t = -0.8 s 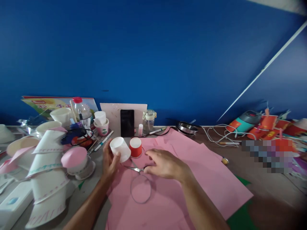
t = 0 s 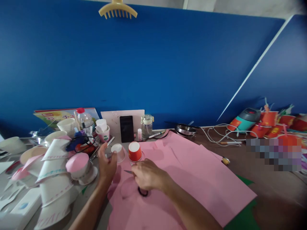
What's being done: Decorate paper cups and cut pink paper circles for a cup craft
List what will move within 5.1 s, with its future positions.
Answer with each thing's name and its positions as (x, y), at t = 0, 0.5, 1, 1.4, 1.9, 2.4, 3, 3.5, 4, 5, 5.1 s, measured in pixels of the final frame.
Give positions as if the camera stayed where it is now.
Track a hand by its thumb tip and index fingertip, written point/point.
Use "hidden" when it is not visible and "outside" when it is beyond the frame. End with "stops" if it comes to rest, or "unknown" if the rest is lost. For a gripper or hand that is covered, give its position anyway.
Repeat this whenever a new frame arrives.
pink paper circle: (129, 187) (128, 162) (116, 165) (123, 169) (125, 169) (123, 167) (122, 164) (119, 165) (122, 164) stops
black-handled scissors: (141, 185) (141, 185) (141, 185) (140, 184) (141, 184) (145, 180) (149, 179) (143, 179) (140, 182) (138, 186) (139, 186)
left hand: (115, 151)/(108, 143) (123, 162)/(122, 159) (120, 167)/(119, 173) (127, 171)/(125, 177) (129, 170)/(128, 176) (127, 169)/(127, 175) (125, 167)/(125, 172) (123, 167)/(124, 171) (125, 167)/(124, 170) (125, 168)/(125, 172) (125, 168)/(126, 172)
right hand: (140, 179)/(137, 180) (137, 157)/(136, 158) (137, 173)/(136, 172) (142, 186)/(143, 183) (142, 186)/(145, 179) (149, 183)/(150, 183) (156, 184)/(152, 185) (140, 188)/(143, 184) (140, 195)/(147, 191) (140, 198)/(145, 194) (140, 199)/(145, 194)

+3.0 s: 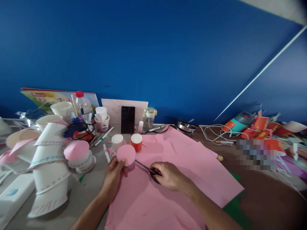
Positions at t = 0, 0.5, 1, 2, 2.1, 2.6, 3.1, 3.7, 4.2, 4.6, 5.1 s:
black-handled scissors: (149, 170) (146, 170) (141, 173) (139, 176) stops
right hand: (156, 174)/(151, 176) (142, 178)/(144, 175) (141, 185)/(147, 181) (140, 188)/(145, 184) (140, 188)/(146, 184) (140, 187)/(146, 184) (139, 189)/(143, 186) (140, 189)/(140, 185) (142, 187)/(137, 184) stops

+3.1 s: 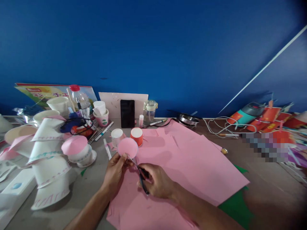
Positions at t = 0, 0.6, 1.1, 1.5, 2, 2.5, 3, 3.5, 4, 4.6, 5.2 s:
right hand: (141, 183)/(144, 180) (141, 182)/(141, 179) (143, 181)/(138, 178) (144, 181)/(138, 178) (144, 180)/(138, 178) (143, 179)/(137, 177) (143, 178)/(138, 177) (143, 178)/(138, 177) (144, 177)/(139, 177) (145, 178)/(140, 177) (148, 177)/(150, 178)

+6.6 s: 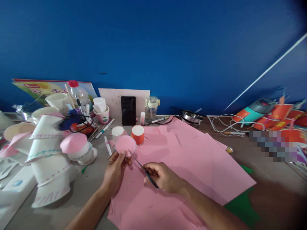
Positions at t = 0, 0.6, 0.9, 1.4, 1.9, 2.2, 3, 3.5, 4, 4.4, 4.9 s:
black-handled scissors: (145, 171) (144, 170) (143, 169) (143, 169) (143, 169) (143, 169) (143, 169) (144, 170) (143, 169) (143, 170) (152, 165)
right hand: (144, 182)/(145, 180) (142, 181)/(145, 179) (142, 181)/(143, 179) (143, 179)/(141, 177) (143, 182)/(141, 177) (143, 182)/(142, 178) (143, 181)/(142, 178) (143, 181)/(142, 177) (143, 181)/(144, 178) (145, 181)/(147, 182) (156, 169)/(153, 165)

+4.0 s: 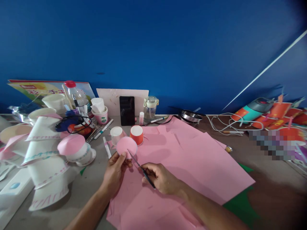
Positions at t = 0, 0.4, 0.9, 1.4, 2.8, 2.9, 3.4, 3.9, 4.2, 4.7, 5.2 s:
pink paper circle: (127, 147) (123, 146) (124, 146) (133, 152) (134, 164) (135, 165) (136, 169) (138, 172) (137, 164) (137, 162) hidden
black-handled scissors: (142, 169) (142, 171) (151, 165) (151, 168) stops
left hand: (128, 153)/(128, 155) (125, 151)/(124, 154) (125, 152)/(126, 154) (134, 157)/(134, 162) (129, 166)/(133, 163) (129, 168)/(133, 164) (126, 167)/(133, 164) (128, 164)/(133, 160) (126, 156)/(130, 153) (134, 157)/(132, 156) (137, 166)/(141, 161)
right hand: (143, 181)/(143, 179) (144, 182)/(146, 182) (156, 170)/(153, 165) (144, 164)/(143, 157) (139, 166)/(136, 164) (142, 164)/(138, 165) (142, 162)/(137, 159) (138, 164)/(138, 152) (143, 158)/(143, 144) (142, 160)/(140, 149) (149, 126)/(147, 124)

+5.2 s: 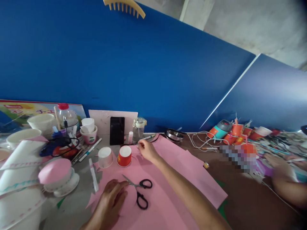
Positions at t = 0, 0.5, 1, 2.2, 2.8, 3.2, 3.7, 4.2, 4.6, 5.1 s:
pink and white glue stick: (130, 137) (130, 137) (138, 138) (152, 181) (143, 199) (140, 208) (141, 206) (141, 207) (143, 203) (142, 205)
left hand: (125, 190)/(129, 184) (123, 193)/(130, 185) (124, 192)/(130, 184) (125, 207)/(127, 204) (127, 221)/(132, 203) stops
right hand: (138, 145)/(137, 144) (129, 141)/(131, 139) (136, 141)/(138, 138) (168, 198)/(159, 173) (145, 201)/(145, 197) (146, 213)/(142, 210) (146, 210)/(142, 210) (146, 212)/(143, 210) (147, 210)/(143, 206) (147, 212)/(142, 208)

